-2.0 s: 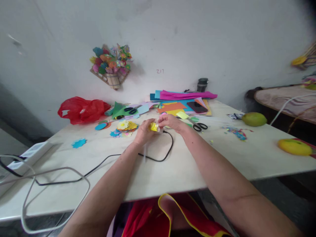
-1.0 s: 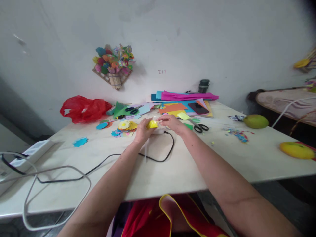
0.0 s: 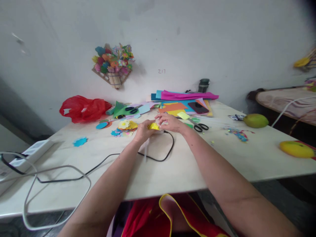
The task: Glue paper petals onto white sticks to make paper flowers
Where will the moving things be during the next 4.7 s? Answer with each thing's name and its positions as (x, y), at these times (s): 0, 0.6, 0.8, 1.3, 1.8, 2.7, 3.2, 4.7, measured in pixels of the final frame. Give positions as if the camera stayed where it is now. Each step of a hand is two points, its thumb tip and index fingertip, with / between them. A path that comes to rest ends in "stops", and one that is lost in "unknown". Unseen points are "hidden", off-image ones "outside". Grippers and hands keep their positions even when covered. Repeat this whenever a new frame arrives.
yellow paper flower: (155, 126) (156, 125) (156, 125) (155, 125) (154, 125) (152, 123) (152, 123) (176, 114)
right hand: (160, 127)/(159, 127) (161, 125)/(160, 126) (163, 123)/(162, 122) (163, 123)/(160, 123) (161, 126)/(158, 125) (167, 119)/(166, 121) (165, 120)/(163, 118) (182, 112)/(181, 117)

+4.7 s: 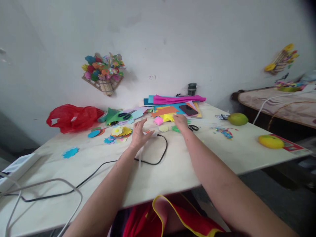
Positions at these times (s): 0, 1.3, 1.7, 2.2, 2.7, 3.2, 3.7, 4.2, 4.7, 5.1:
left hand: (153, 131)/(148, 120) (148, 131)/(144, 121) (147, 131)/(143, 121) (146, 131)/(143, 122) (145, 132)/(142, 122) (122, 125)/(116, 123) (121, 130)/(112, 131) (128, 137)/(125, 128) (123, 129)/(122, 127) (121, 138)/(124, 127)
right hand: (173, 116)/(173, 120) (157, 124)/(160, 128) (158, 124)/(160, 127) (160, 123)/(159, 124) (161, 121)/(161, 124) (160, 120)/(164, 127) (161, 122)/(164, 127) stops

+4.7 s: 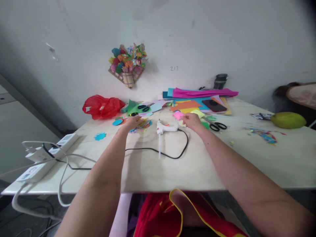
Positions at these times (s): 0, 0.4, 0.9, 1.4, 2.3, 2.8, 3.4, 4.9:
pile of colorful paper petal cutouts: (143, 124) (142, 123) (140, 120) (141, 125) (141, 125) (141, 125) (141, 124) (135, 127)
left hand: (143, 120)/(141, 118) (141, 128)/(144, 118) (137, 124)/(140, 118) (138, 117)/(142, 113) (169, 122)/(169, 119) (139, 119)/(136, 122) (139, 126)/(137, 132) (137, 127)/(135, 129)
right hand: (182, 118)/(182, 121) (182, 118)/(182, 121) (182, 117)/(182, 121) (180, 119)/(179, 117) (180, 115)/(180, 118) (179, 116)/(180, 121) (179, 119)/(179, 122) (140, 126)/(141, 128)

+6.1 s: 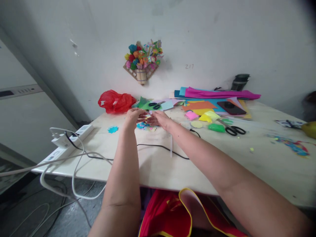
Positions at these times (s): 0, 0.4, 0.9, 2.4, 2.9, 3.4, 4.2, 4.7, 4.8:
light blue paper petal cutout: (148, 115) (135, 99) (137, 96) (145, 134) (145, 134) (145, 134) (148, 126) (149, 111) (149, 111)
pile of colorful paper petal cutouts: (147, 124) (147, 123) (148, 123) (153, 120) (150, 122) stops
left hand: (146, 111)/(144, 112) (133, 101)/(134, 101) (132, 99)/(134, 98) (152, 114)/(151, 116) (128, 108)/(129, 109) (145, 125)/(141, 127) (146, 125)/(144, 127) (147, 108)/(143, 111) (147, 108)/(143, 111)
right hand: (152, 112)/(151, 115) (152, 117)/(152, 121) (154, 116)/(154, 120) (155, 108)/(160, 113) (160, 115)/(162, 117) (153, 114)/(155, 117) (147, 130)/(150, 129) (150, 114)/(155, 114) (151, 114)/(155, 114)

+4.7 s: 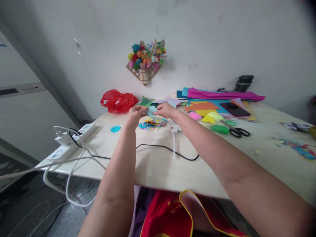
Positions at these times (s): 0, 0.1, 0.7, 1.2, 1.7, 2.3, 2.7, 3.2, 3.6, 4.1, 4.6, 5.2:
light blue paper petal cutout: (152, 111) (152, 111) (151, 114) (152, 112) (156, 107) (170, 106) hidden hidden hidden hidden hidden hidden
left hand: (150, 108)/(145, 111) (150, 108)/(146, 110) (141, 109)/(141, 113) (151, 102)/(150, 106) (157, 106)/(154, 110) (168, 106)/(165, 113) (179, 116)/(179, 123) (175, 121)/(173, 123) (170, 117)/(167, 124) (172, 122)/(169, 125) (169, 120)/(167, 123) (171, 124)/(169, 124)
right hand: (153, 114)/(157, 114) (153, 114)/(158, 114) (159, 120)/(158, 119) (152, 120)/(151, 118) (159, 97)/(159, 101) (172, 106)/(173, 110) (188, 109)/(188, 115) (193, 110)/(192, 116) (192, 110)/(190, 116) (191, 113)/(190, 116) stops

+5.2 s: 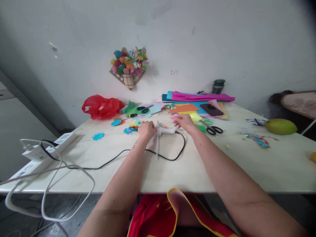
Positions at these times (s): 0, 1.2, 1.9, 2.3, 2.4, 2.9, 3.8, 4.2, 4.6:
left hand: (155, 127)/(154, 128) (163, 125)/(162, 126) (168, 127)/(167, 124) (167, 124)/(166, 125) (167, 124)/(166, 124) (166, 120)/(164, 126) (167, 122)/(164, 127) (166, 122)/(164, 127) (164, 120)/(163, 126)
right hand: (173, 118)/(173, 120) (170, 118)/(173, 122) (164, 118)/(168, 125) (164, 118)/(167, 125) (166, 115)/(168, 125) (182, 119)/(182, 120) (182, 128)/(182, 128) (183, 124)/(181, 124) (183, 124)/(183, 126)

